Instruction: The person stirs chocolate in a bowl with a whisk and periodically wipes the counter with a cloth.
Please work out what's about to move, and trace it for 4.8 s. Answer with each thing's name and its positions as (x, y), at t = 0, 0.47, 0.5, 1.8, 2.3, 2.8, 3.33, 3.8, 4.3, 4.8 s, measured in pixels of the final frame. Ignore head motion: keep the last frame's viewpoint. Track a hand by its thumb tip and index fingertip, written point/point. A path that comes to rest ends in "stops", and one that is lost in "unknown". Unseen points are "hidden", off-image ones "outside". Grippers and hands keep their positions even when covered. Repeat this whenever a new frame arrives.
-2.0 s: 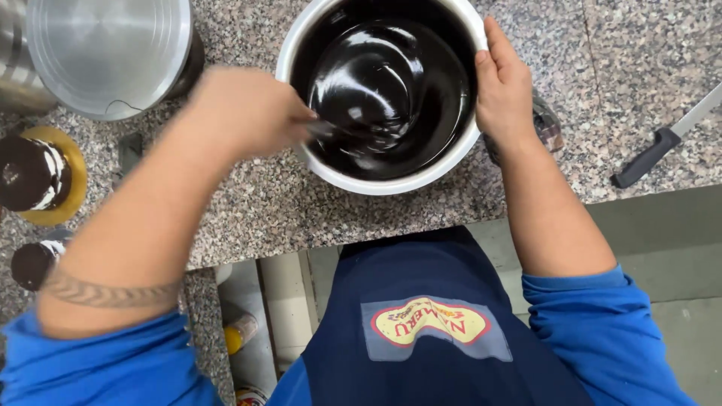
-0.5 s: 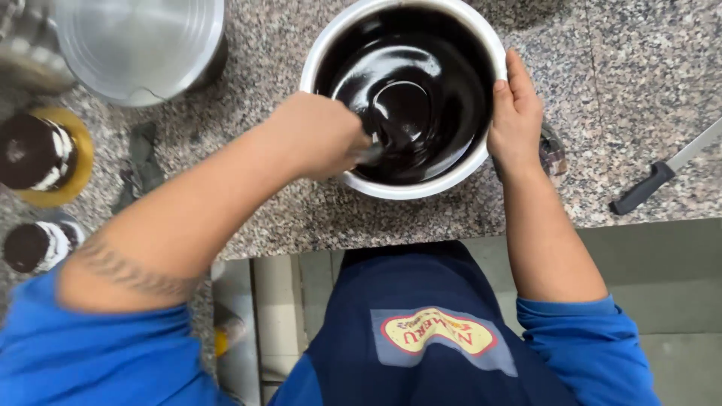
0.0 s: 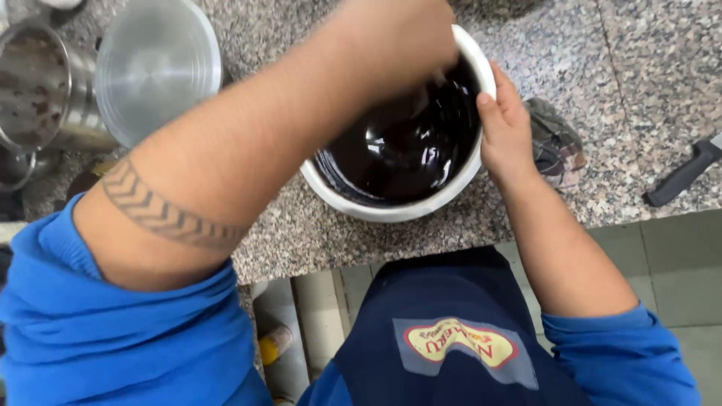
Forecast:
metal pot of chocolate: (395, 118) (401, 118) (400, 118) (408, 113) (402, 121) (402, 120) (412, 113) (401, 120) (409, 127) (393, 133)
steel whisk: (420, 96) (342, 157) (353, 155) hidden hidden hidden (370, 177) (424, 164) (489, 148) (364, 236)
left hand: (412, 69)/(405, 65) (310, 166)/(309, 168) (324, 168)/(324, 170) unknown
right hand: (485, 91)/(489, 60) (483, 96)/(484, 69) (483, 95)/(484, 68) (487, 82)/(483, 53) (483, 86)/(477, 61) (481, 85)/(478, 57) (489, 78)/(483, 52) (446, 167)/(441, 128) (514, 145)/(513, 138) (385, 244)/(398, 245)

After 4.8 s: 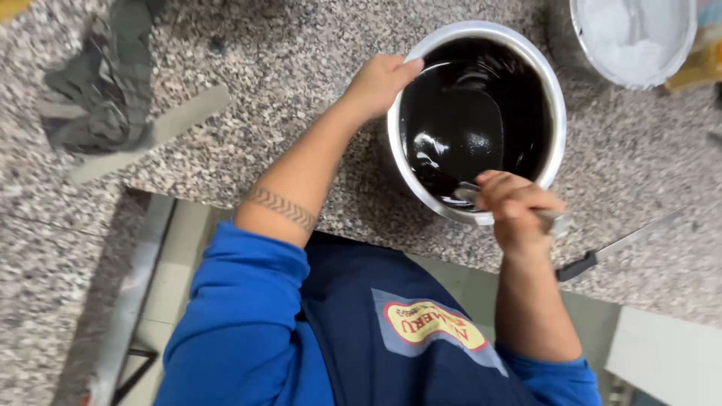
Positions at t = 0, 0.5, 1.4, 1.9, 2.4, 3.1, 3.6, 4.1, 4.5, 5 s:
metal pot of chocolate: (476, 123) (458, 133) (500, 130) (516, 137) (524, 143) (532, 143) (531, 147) (545, 145) (541, 144) (534, 130)
steel whisk: (479, 197) (479, 170) (489, 157) (494, 164) (508, 179) (511, 175) (510, 174) (517, 172) (519, 162) (538, 145)
left hand: (419, 62)/(411, 77) (419, 211)/(405, 234) (399, 131)/(405, 163) (443, 162)/(435, 179) (444, 73)/(442, 110) (451, 81)/(450, 113) (430, 117)/(433, 155) (452, 209)/(435, 237) (462, 141)/(452, 167) (411, 162)/(407, 162)
right hand: (519, 211)/(509, 217) (493, 198)/(498, 179) (503, 181)/(508, 167) (506, 184)/(509, 168) (524, 196)/(526, 182) (525, 192)/(529, 176) (522, 193)/(527, 177) (522, 191)/(531, 174) (522, 191)/(531, 174) (546, 178)/(556, 166)

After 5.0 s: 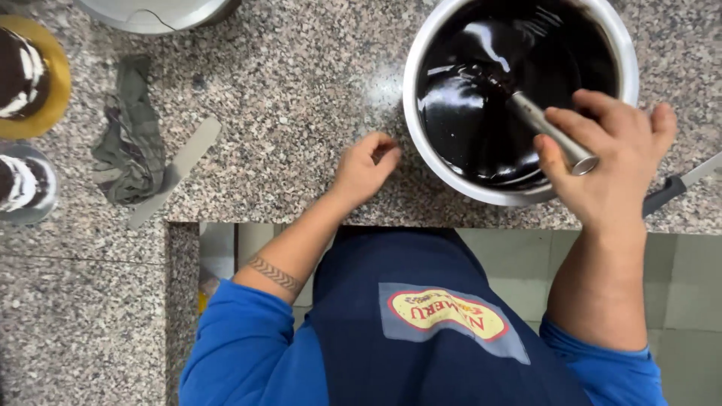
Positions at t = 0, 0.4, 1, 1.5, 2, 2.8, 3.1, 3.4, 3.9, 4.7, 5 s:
metal pot of chocolate: (520, 90) (502, 92) (502, 92) (502, 92) (502, 92) (502, 92) (502, 92) (502, 92) (510, 81) (491, 81) (480, 74)
steel whisk: (526, 108) (558, 112) (521, 129) (523, 119) (524, 129) (585, 106) (550, 152) (514, 106) (524, 105) (587, 89) (568, 135)
left hand: (395, 150)/(393, 150) (406, 162)/(391, 118) (408, 165)/(389, 112) (407, 161)/(391, 114) (405, 158)/(389, 114) (400, 157)/(391, 117) (395, 157)/(394, 115) (409, 170)/(387, 100) (411, 170)/(388, 104) (413, 173)/(376, 98) (413, 173)/(373, 94)
right hand: (541, 145)/(551, 129) (581, 132)/(588, 126) (583, 136)/(579, 126) (576, 135)/(574, 131) (568, 144)/(572, 133) (595, 129)/(598, 115) (580, 153)/(578, 129) (550, 112)/(555, 104) (588, 97)/(588, 96) (605, 106)/(603, 97) (591, 126)/(591, 113)

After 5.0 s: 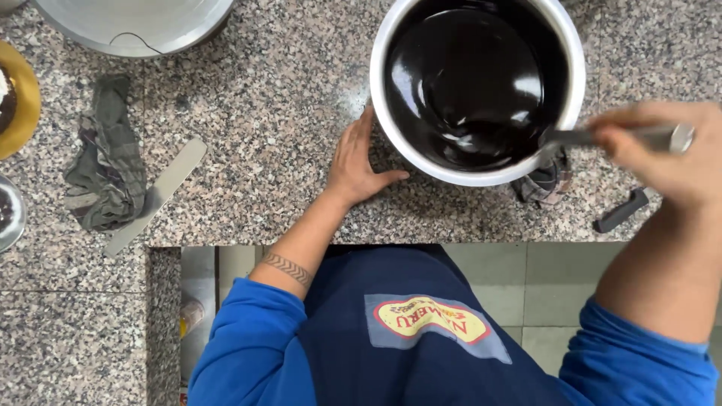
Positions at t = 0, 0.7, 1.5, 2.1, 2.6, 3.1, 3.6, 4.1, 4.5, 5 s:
metal pot of chocolate: (477, 81) (483, 69) (476, 78) (470, 71) (469, 63) (465, 58) (464, 56) (455, 48) (452, 42) (442, 52)
steel whisk: (564, 139) (512, 89) (505, 121) (545, 72) (494, 94) (543, 103) (520, 52) (507, 96) (534, 87) (499, 48)
left hand: (410, 179)/(368, 102) (411, 170)/(364, 98) (410, 174)/(370, 99) (409, 170)/(366, 102) (409, 169)/(366, 102) (409, 169)/(365, 101) (408, 170)/(364, 103) (404, 167)/(361, 101) (399, 163)/(354, 102) (405, 164)/(351, 98)
right hand: (587, 130)/(585, 117) (579, 90)/(577, 85) (558, 112)/(558, 109) (562, 89)/(563, 88) (552, 96)/(551, 89) (570, 88)/(567, 88) (559, 59)/(557, 64) (550, 74)/(548, 69) (563, 63)/(560, 63) (541, 44)/(542, 48)

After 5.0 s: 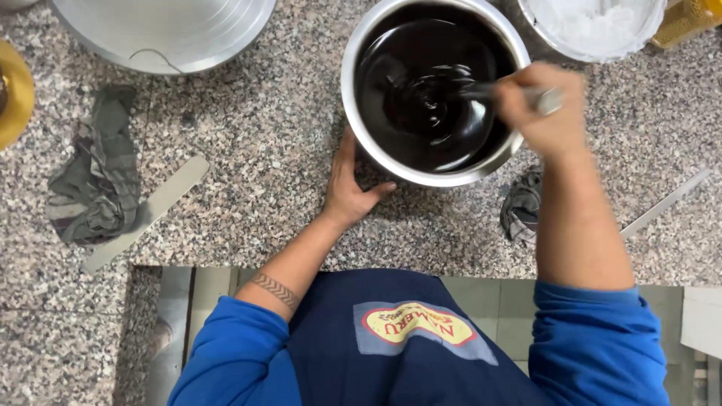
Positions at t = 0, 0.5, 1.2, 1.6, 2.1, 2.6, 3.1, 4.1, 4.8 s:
metal pot of chocolate: (435, 90) (440, 89) (432, 97) (422, 99) (426, 92) (412, 85) (413, 81) (407, 72) (396, 67)
steel whisk: (483, 91) (524, 114) (510, 93) (468, 121) (468, 107) (448, 97) (464, 92) (465, 68) (457, 94)
left hand: (397, 188)/(352, 125) (389, 182)/(341, 118) (380, 183)/(340, 110) (381, 184)/(333, 105) (378, 181)/(331, 106) (379, 176)/(326, 105) (378, 172)/(321, 101) (369, 172)/(316, 106) (366, 172)/(301, 106)
right hand: (517, 90)/(518, 94) (536, 99)/(535, 101) (524, 100)/(523, 102) (509, 102)/(510, 105) (514, 93)/(517, 100) (488, 84)/(493, 89) (506, 78)/(509, 79) (495, 65)/(496, 69) (474, 68)/(473, 73)

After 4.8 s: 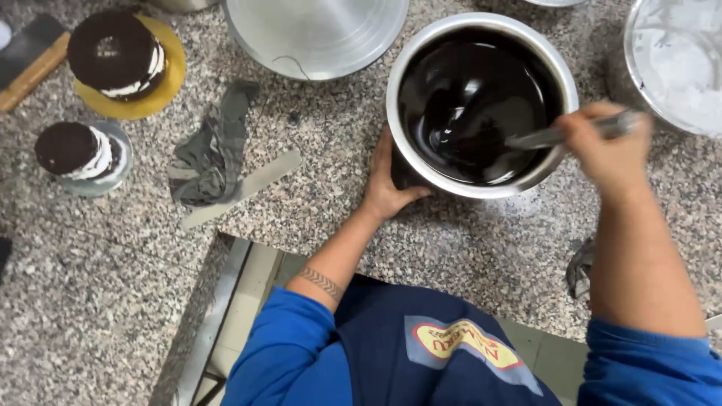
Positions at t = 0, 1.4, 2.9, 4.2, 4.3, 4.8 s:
metal pot of chocolate: (482, 105) (486, 62) stops
steel whisk: (537, 139) (522, 108) (535, 108) (533, 81) (513, 72) (536, 98)
left hand: (432, 191)/(389, 121) (393, 232)/(386, 211) (385, 244)/(380, 224) stops
right hand: (559, 117)/(556, 123) (565, 91)/(567, 89) (561, 86)/(559, 94) (548, 75)/(550, 78) (540, 72)/(542, 74) (561, 78)/(560, 81)

